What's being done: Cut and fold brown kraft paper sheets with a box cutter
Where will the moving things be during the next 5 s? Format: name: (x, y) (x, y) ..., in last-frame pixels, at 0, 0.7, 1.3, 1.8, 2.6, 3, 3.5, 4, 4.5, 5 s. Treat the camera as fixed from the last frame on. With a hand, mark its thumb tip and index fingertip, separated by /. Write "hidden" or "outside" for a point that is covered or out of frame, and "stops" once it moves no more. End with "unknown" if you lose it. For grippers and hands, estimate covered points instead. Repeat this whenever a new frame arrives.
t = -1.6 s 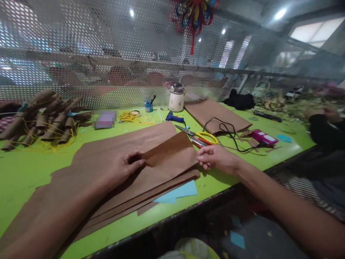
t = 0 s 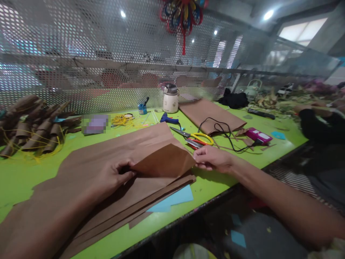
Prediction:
orange and black box cutter: (194, 145) (194, 145) (194, 145) (205, 151) (207, 152) (211, 161) stops
left hand: (136, 173)/(135, 174) (137, 173)/(135, 174) (142, 171)/(143, 152) (141, 171)/(143, 154) (146, 171)/(150, 161) stops
right hand: (192, 163)/(199, 163) (195, 158)/(199, 162) (226, 172)/(224, 167) (218, 159)/(206, 147) (207, 158)/(203, 154) (203, 164)/(201, 160) (199, 166)/(195, 169) (201, 170)/(196, 167) (198, 166)/(196, 168) (202, 165)/(201, 166)

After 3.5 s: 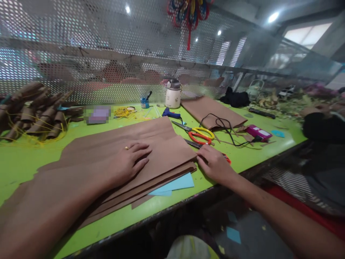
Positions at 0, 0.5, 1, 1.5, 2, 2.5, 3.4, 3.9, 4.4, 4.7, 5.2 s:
orange and black box cutter: (198, 147) (198, 147) (198, 147) (198, 147) (198, 147) (198, 147) (208, 149) (204, 146) (208, 144) (204, 148) (209, 147)
right hand: (199, 156)/(196, 159) (201, 160)/(197, 157) (198, 156)/(197, 158) (203, 155)/(201, 157) (199, 157)/(199, 159) (199, 157)/(199, 161) (211, 153)/(208, 149) (210, 148)/(205, 144) (214, 149)/(209, 144) (209, 152)/(203, 146) (212, 151)/(205, 145)

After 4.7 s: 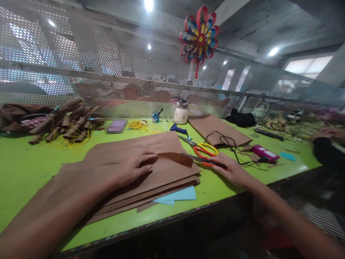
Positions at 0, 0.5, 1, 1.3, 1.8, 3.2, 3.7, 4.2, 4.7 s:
orange and black box cutter: (208, 163) (214, 161) (222, 171) (219, 171) (222, 171) (219, 173) (218, 174) (211, 174) (205, 176)
left hand: (152, 165)/(158, 158) (152, 163)/(157, 159) (157, 168)/(161, 161) (159, 169)/(166, 167) (160, 170)/(167, 168) (158, 170)/(168, 171) stops
right hand: (213, 166)/(207, 160) (216, 165)/(209, 160) (226, 176)/(218, 169) (221, 175)/(212, 168) (224, 176)/(215, 169) (221, 178)/(211, 173) (221, 179)/(211, 173) (215, 179)/(206, 175) (207, 181)/(203, 177)

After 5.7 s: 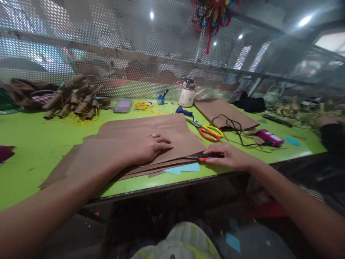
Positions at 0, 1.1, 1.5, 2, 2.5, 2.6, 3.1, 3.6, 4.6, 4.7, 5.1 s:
orange and black box cutter: (205, 157) (180, 166) (172, 170) (163, 171) (164, 171) (163, 171) (156, 173) (137, 177) (109, 182) (106, 182) (93, 185)
left hand: (165, 147)/(174, 148) (167, 149)/(174, 148) (168, 149)/(174, 148) (167, 148)/(171, 147) (125, 160)/(133, 159) (122, 160)/(132, 158) (121, 160)/(133, 157) (122, 160)/(133, 157) (118, 155)/(129, 152) stops
right hand: (207, 161)/(202, 158) (182, 171)/(179, 168) (173, 174)/(171, 171) (165, 176)/(164, 175) (165, 175)/(165, 174) (165, 175)/(164, 173) (157, 176)/(156, 173) (138, 180)/(141, 179) (110, 185)/(120, 189) (107, 186)/(117, 188) (95, 189)/(104, 184)

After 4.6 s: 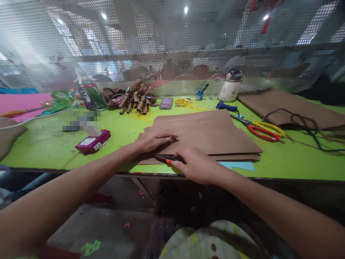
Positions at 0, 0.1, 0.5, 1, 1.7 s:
orange and black box cutter: (170, 159) (168, 159) (159, 159) (176, 182) (248, 126)
left hand: (172, 140)/(179, 139) (172, 140)/(179, 139) (173, 141)/(180, 140) (176, 146)/(180, 140) (189, 147)/(186, 134)
right hand: (172, 161)/(177, 166) (170, 161)/(175, 165) (162, 162)/(164, 160) (185, 188)/(185, 186) (250, 126)/(250, 126)

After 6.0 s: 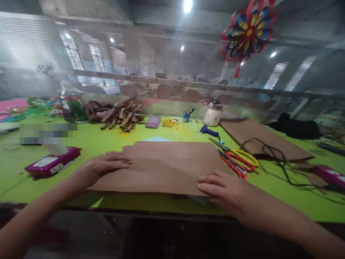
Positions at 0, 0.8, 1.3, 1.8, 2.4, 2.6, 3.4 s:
brown kraft paper sheet: (167, 167) (167, 169) (168, 157) (168, 159) (168, 162) (168, 161) (167, 159)
left hand: (117, 160)/(126, 167) (116, 183)/(132, 173) (123, 163)/(109, 176) (128, 154)/(121, 144) (123, 159)/(128, 159) (122, 160)/(129, 158) (166, 172)/(175, 160)
right hand: (215, 196)/(197, 192) (229, 182)/(216, 172) (217, 159)/(218, 167) (211, 154)/(214, 159) (210, 156)/(212, 154) (211, 156)/(209, 150) (211, 154)/(206, 155)

